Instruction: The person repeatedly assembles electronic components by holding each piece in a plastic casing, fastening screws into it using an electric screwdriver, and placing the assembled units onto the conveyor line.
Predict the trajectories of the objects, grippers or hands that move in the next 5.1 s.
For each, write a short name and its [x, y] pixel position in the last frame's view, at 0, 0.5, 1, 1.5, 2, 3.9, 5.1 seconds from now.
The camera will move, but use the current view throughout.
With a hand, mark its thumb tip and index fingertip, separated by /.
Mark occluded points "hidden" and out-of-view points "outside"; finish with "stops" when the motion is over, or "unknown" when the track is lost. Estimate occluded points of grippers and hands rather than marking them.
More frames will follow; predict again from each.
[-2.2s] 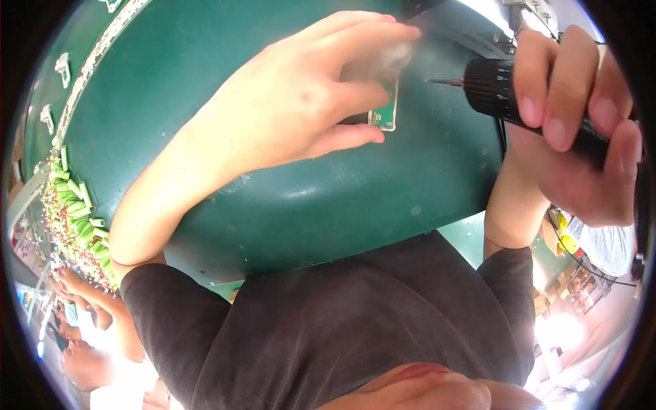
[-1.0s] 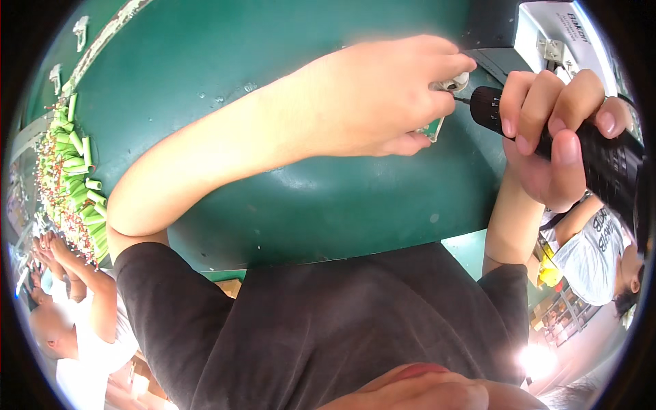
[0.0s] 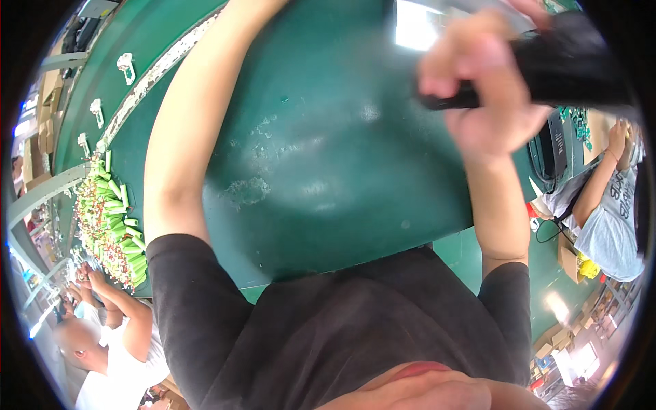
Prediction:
black electric screwdriver: [528, 74] [536, 47] [464, 84] [451, 83] [443, 89] [459, 79] [429, 55]
clear casing with green circuit board: hidden [361, 88] [353, 110] [348, 114] [333, 122] [368, 116] [358, 123]
left hand: outside [368, 129]/[372, 116] [367, 143]/[377, 120] [367, 143]/[377, 121] [369, 145]/[368, 121] [381, 155]/[371, 134] [381, 160]/[381, 143]

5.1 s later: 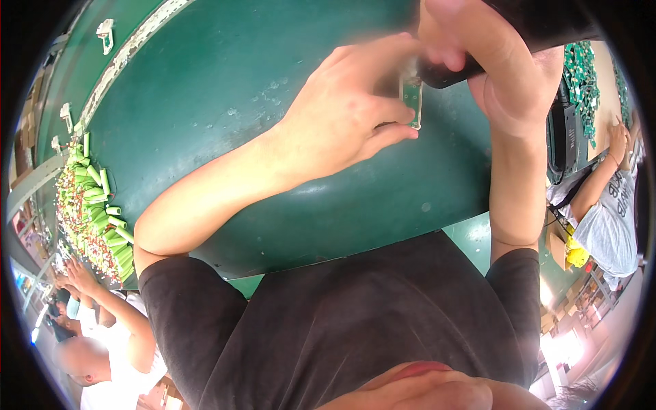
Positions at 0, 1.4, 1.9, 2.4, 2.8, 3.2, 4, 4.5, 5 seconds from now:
black electric screwdriver: [507, 31] [582, 68] [614, 93] [577, 95] [542, 82] [516, 49] [468, 12] [549, 62] [605, 99]
clear casing with green circuit board: [411, 90] [62, 106] stops
clear casing with green circuit board: hidden hidden [344, 61] [403, 83] [411, 89] [407, 87] [406, 96] [404, 86] [378, 43]
right hand: [428, 3]/outside [457, 40]/[494, 7] unknown

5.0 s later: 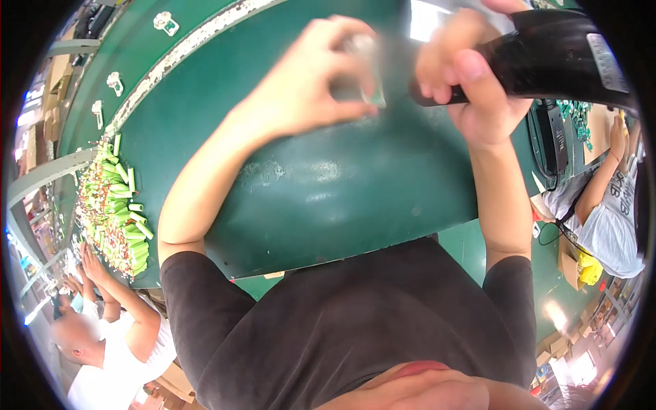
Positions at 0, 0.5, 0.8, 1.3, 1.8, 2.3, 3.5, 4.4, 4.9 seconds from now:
black electric screwdriver: [528, 61] [496, 33] [562, 61] [539, 55] [486, 54] [469, 54] [564, 71] [520, 60] [483, 60]
clear casing with green circuit board: [367, 70] hidden hidden hidden hidden hidden [132, 71] stops
left hand: [365, 99]/[365, 78] outside outside [382, 132]/[388, 107] [386, 133]/[387, 110] [386, 135]/[381, 118] outside [365, 124]/[386, 112] [378, 132]/[384, 114]
right hand: [439, 58]/outside [414, 59]/outside unknown

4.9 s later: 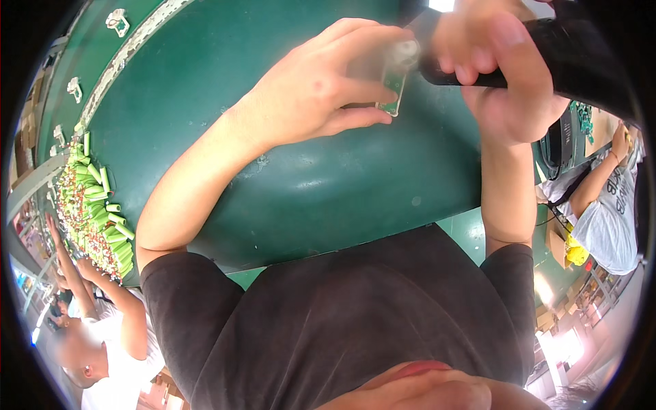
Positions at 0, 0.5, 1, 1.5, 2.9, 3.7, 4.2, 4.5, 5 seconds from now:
black electric screwdriver: [538, 61] [538, 55] [548, 39] [590, 83] [528, 58] [585, 103] [598, 60] [609, 100] [538, 66]
clear casing with green circuit board: hidden hidden hidden hidden [392, 70] outside hidden hidden hidden
left hand: [379, 115]/[388, 94] [378, 115]/[385, 96] outside outside [376, 105]/[391, 84] outside outside outside [381, 102]/[393, 76]
right hand: outside [465, 11]/outside [423, 24]/outside [577, 59]/[567, 53] [490, 3]/outside unknown

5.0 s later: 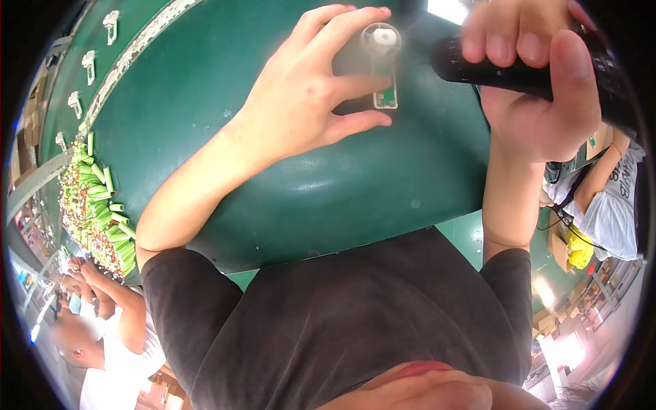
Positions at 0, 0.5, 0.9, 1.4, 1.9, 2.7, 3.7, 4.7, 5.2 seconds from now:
black electric screwdriver: [538, 70] [485, 76] [482, 69] [462, 72] [455, 70] [596, 97] [529, 77] [559, 88] [585, 86]
clear casing with green circuit board: [383, 66] [397, 81] [391, 82] [390, 81] [388, 80] hidden hidden hidden hidden
clear casing with green circuit board: hidden hidden hidden hidden hidden hidden [391, 79] outside hidden
left hand: [383, 105]/[396, 79] [384, 105]/[391, 86] [384, 105]/[388, 84] [381, 102]/[387, 81] [381, 118]/[388, 93] unknown

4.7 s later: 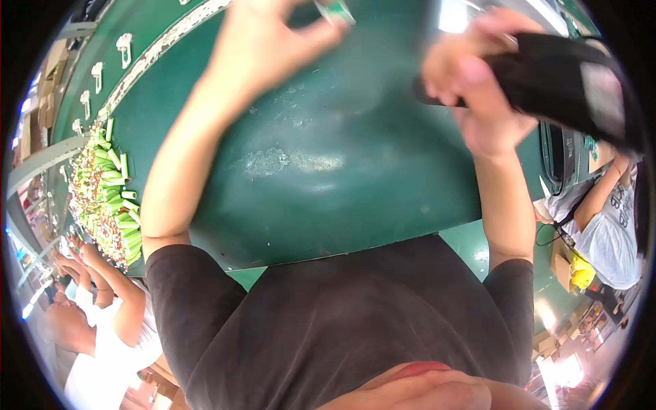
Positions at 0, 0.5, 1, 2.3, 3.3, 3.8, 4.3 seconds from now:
black electric screwdriver: [538, 82] [561, 78] [568, 56] [490, 71] [534, 68] [537, 40] [612, 104]
clear casing with green circuit board: hidden hidden [391, 120] [394, 98] [383, 76] hidden hidden
left hand: [343, 32]/outside outside [415, 91]/[384, 59] [379, 135]/[389, 111] [383, 109]/[388, 88] outside [369, 1]/outside
right hand: [459, 68]/[481, 12] [533, 66]/[533, 10] unknown

